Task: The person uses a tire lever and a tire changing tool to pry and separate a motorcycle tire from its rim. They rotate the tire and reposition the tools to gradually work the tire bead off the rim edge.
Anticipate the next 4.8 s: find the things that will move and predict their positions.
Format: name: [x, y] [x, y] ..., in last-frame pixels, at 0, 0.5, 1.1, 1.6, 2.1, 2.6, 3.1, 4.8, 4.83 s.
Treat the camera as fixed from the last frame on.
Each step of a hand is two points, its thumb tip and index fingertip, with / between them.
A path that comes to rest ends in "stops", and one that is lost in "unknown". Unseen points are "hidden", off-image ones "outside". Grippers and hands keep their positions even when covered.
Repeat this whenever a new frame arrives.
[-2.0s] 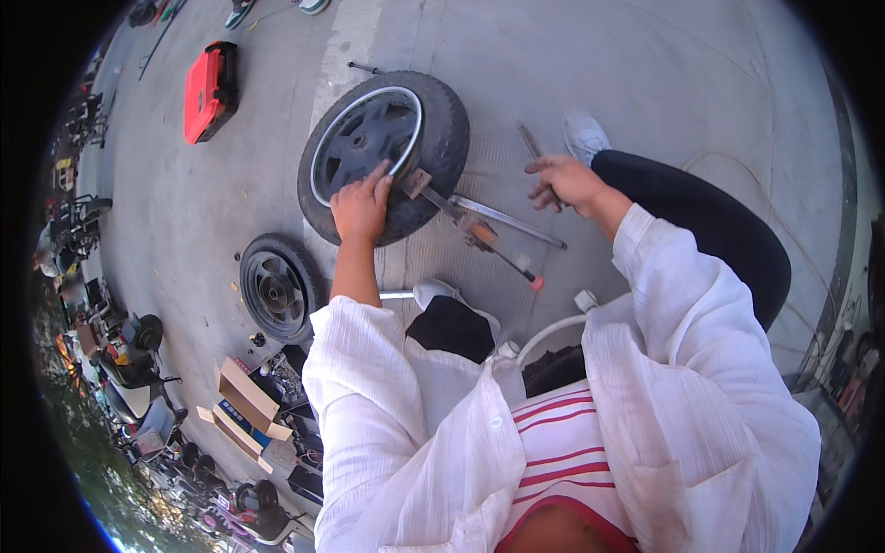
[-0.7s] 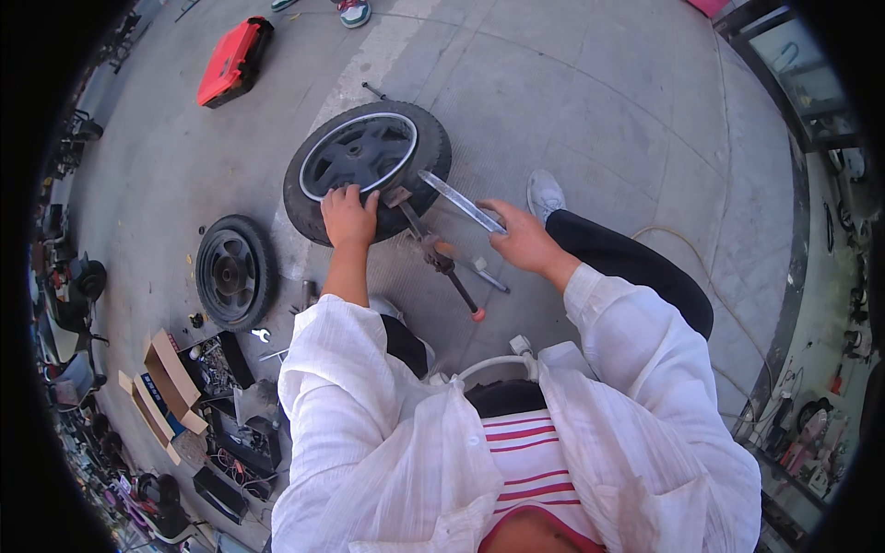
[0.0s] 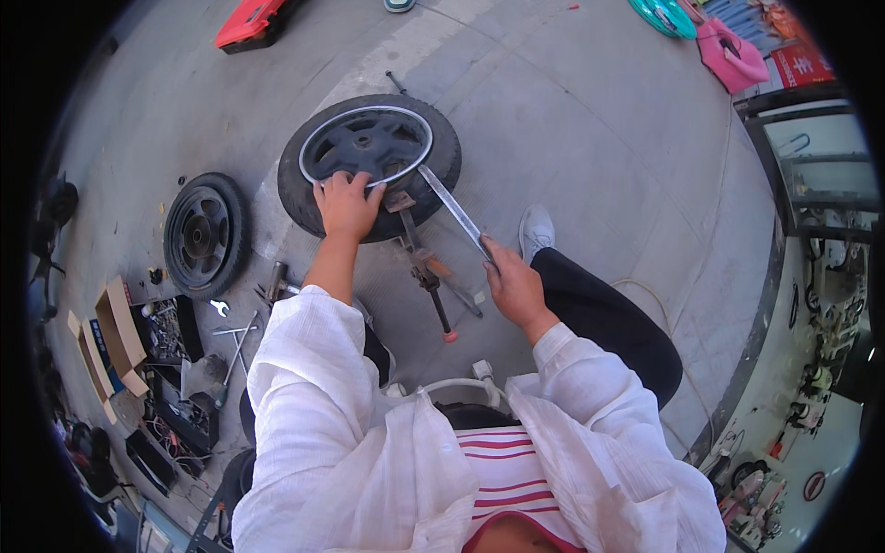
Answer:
rack-style tire changing clamp tool: [420, 268] [420, 268] [420, 268] [420, 268] [420, 268] [416, 267] [415, 265] [412, 233] [408, 227]
darker steel tire lever: [459, 216] [462, 223] [457, 206] [426, 155] [468, 203] [490, 277] stops
left hand: [380, 185]/[366, 178] [389, 186]/[382, 183] [382, 189]/[378, 183] [383, 189]/[382, 183] [374, 189]/[373, 182] [353, 192]/[355, 178] [391, 252]/[398, 244] [391, 241]/[400, 254] [383, 236]/[391, 251]
right hand: [490, 265]/[486, 238] [495, 268]/[490, 243] [492, 240]/[487, 222] [456, 140]/[460, 136] [504, 242]/[503, 225] [453, 328]/[460, 309] [442, 322]/[448, 336] [489, 295]/[506, 316] [484, 295]/[501, 316]

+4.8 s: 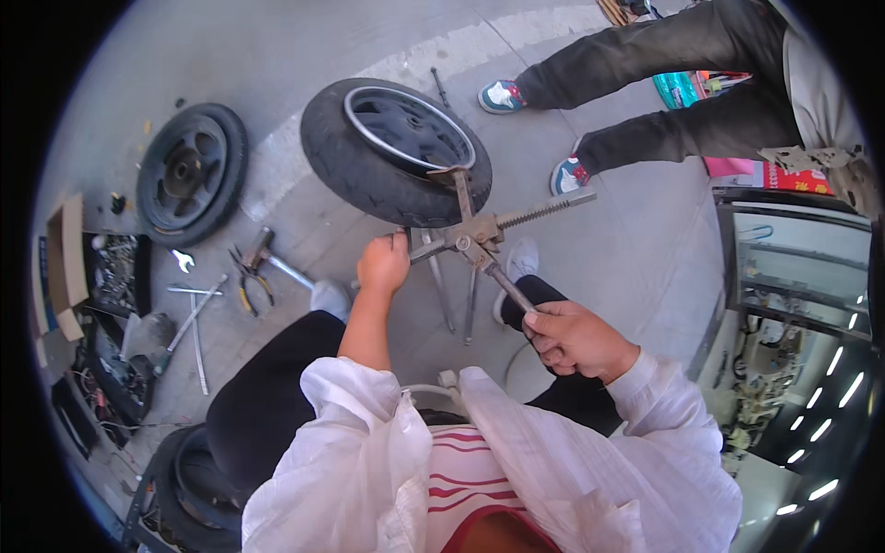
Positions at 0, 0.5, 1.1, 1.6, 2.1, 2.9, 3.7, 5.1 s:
motorcycle wheel with black tire: [396, 151] [437, 139] [470, 147] [436, 141] [434, 152] [447, 138] stops
rack-style tire changing clamp tool: [474, 236] [505, 265] [526, 263] [524, 289] [505, 312] [468, 290] [472, 287] [469, 300]
left hand: [401, 231]/[399, 247] [409, 202]/[379, 211] [434, 182]/[392, 192] [489, 158]/[472, 86] [481, 147]/[452, 75] [508, 100]/[477, 40] [466, 156]/[408, 123] [387, 229]/[377, 207]
right hand: [530, 315]/[539, 336] [549, 332]/[551, 341] [558, 339]/[557, 343] [544, 353]/[548, 356] [525, 385]/[529, 386] [469, 373]/[479, 374] [480, 373]/[486, 372] [507, 363]/[512, 354]

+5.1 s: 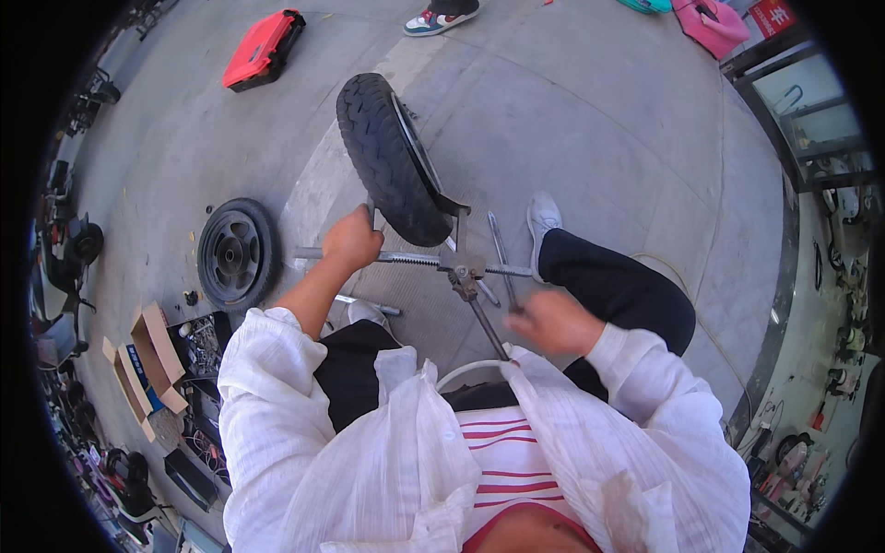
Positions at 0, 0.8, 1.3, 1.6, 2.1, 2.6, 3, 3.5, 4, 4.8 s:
motorcycle wheel with black tire: [393, 159] [447, 140] [451, 153] [445, 163] [438, 183] [399, 206] [390, 240] [393, 251] [409, 248] [419, 248]
rack-style tire changing clamp tool: [463, 267] [435, 278] [287, 301] [295, 380] [287, 341] [289, 343] [291, 345] stops
left hand: [372, 235]/[363, 222] [406, 252]/[397, 233] [242, 280]/[235, 260] [263, 352]/[259, 341] [286, 345]/[276, 335] [424, 202]/[355, 172] [421, 268]/[348, 234] [428, 294]/[352, 263] [442, 295]/[365, 263] [444, 300]/[377, 264]
right hand: [505, 312]/[516, 304] [440, 71]/[469, 48] [460, 98]/[487, 67] [445, 136]/[470, 92] [419, 214]/[430, 162] [416, 307]/[407, 277] [433, 270]/[437, 253] [439, 276]/[444, 267] [452, 268]/[460, 261] [447, 269]/[458, 269]

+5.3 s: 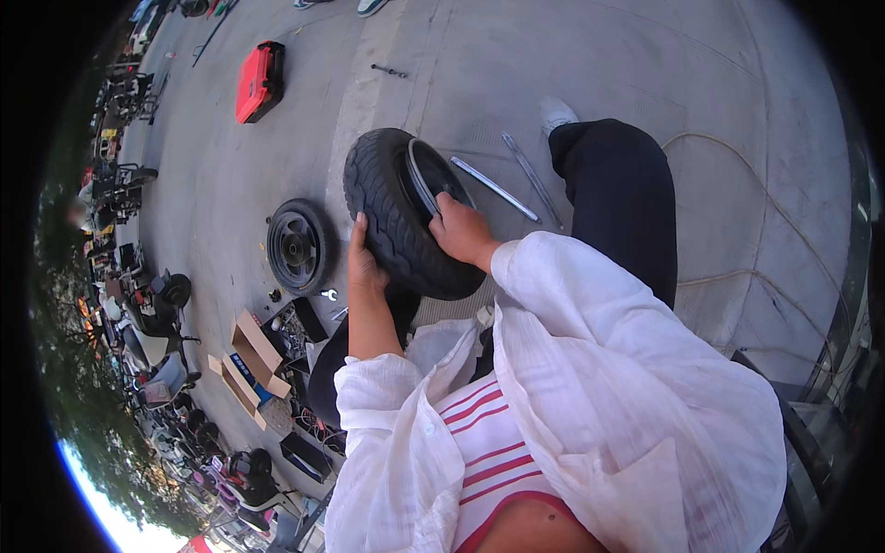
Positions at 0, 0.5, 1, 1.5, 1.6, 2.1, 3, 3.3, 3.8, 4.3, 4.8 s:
motorcycle wheel with black tire: [412, 210] [395, 200] [401, 206] [398, 206] [398, 207] [395, 214] [397, 223] stops
shiny steel tire lever: [495, 188] [495, 188] [495, 188] [490, 189] [491, 188] [429, 127] [457, 174] [462, 172] [462, 160] [462, 156] [469, 155]
left hand: [360, 213]/[387, 204] [338, 205]/[366, 189] [333, 214]/[357, 201] [327, 216]/[349, 207] [324, 218]/[346, 208] [322, 223]/[348, 209] [326, 233]/[355, 213] [328, 233]/[356, 214] [330, 232]/[358, 212] [335, 233]/[366, 211] unknown
right hand: [431, 214]/[443, 209] [415, 181]/[433, 192] [468, 178]/[473, 190] [534, 218]/[533, 215] [534, 217]/[533, 214] [469, 169]/[478, 169] [435, 180]/[428, 184] [451, 166]/[436, 183] [448, 157]/[435, 176] stops

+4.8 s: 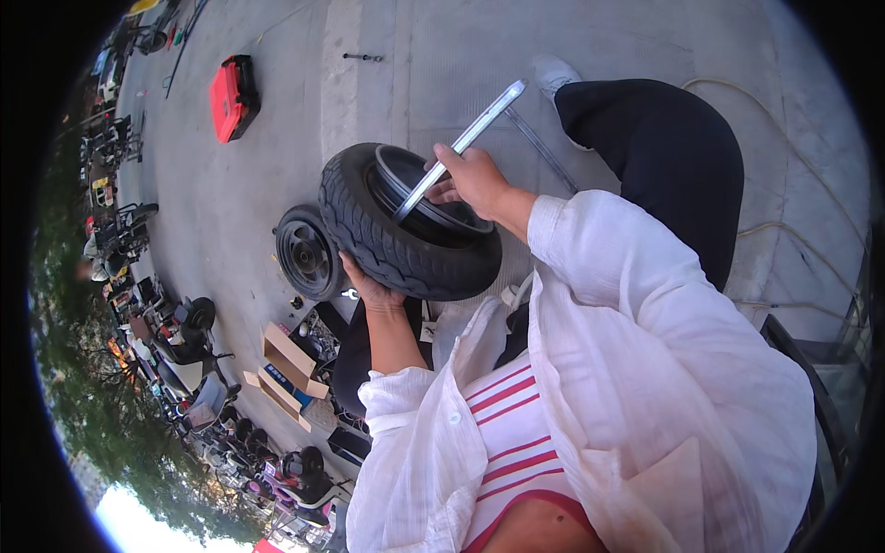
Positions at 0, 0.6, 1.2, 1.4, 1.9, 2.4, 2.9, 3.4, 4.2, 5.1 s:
motorcycle wheel with black tire: [402, 223] [397, 224] [403, 219] [414, 207] [419, 200] [475, 192] [456, 246] [457, 202] [446, 223] [442, 221]
shiny steel tire lever: [460, 148] [425, 169] [416, 121] [413, 86] [365, 94] [359, 207] [424, 166] [369, 196] hidden [364, 197]
right hand: [440, 146]/[430, 169] [389, 201]/[397, 202] [370, 62]/[389, 65] [328, 27]/[372, 30] [310, 85]/[295, 63] [322, 194]/[291, 187] [392, 166]/[377, 154] [334, 179]/[326, 181] [326, 218]/[310, 216] [338, 222]/[341, 179]

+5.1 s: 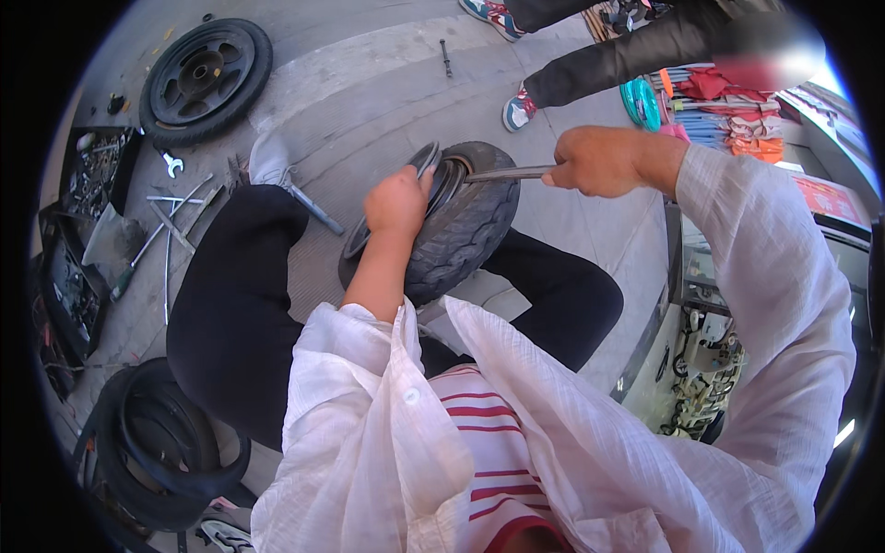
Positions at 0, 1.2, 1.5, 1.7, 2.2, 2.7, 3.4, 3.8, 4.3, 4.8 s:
motorcycle wheel with black tire: [434, 224] [415, 204] [423, 208] [409, 204] [426, 200] [463, 199] [429, 198] [437, 200] [451, 195] [455, 191]
shiny steel tire lever: [514, 173] [493, 198] [492, 200] [467, 206] [481, 222] [464, 207] [469, 218] [469, 226] [467, 225] [466, 201]
left hand: [433, 170]/[411, 188] [397, 139]/[371, 152] [404, 142]/[378, 155] [396, 132]/[370, 143] [437, 136]/[407, 138] [445, 201]/[411, 232] [414, 227]/[400, 250] [418, 242]/[410, 262] [444, 222]/[411, 236] [433, 223]/[397, 242]
right hand: [545, 179]/[578, 179] [509, 232]/[515, 250] [511, 240]/[520, 256] [481, 250]/[481, 266] [481, 264]/[469, 287] [455, 231]/[430, 244] [464, 238]/[418, 266] [455, 279]/[432, 285] [449, 299]/[427, 280] [447, 269]/[418, 248]

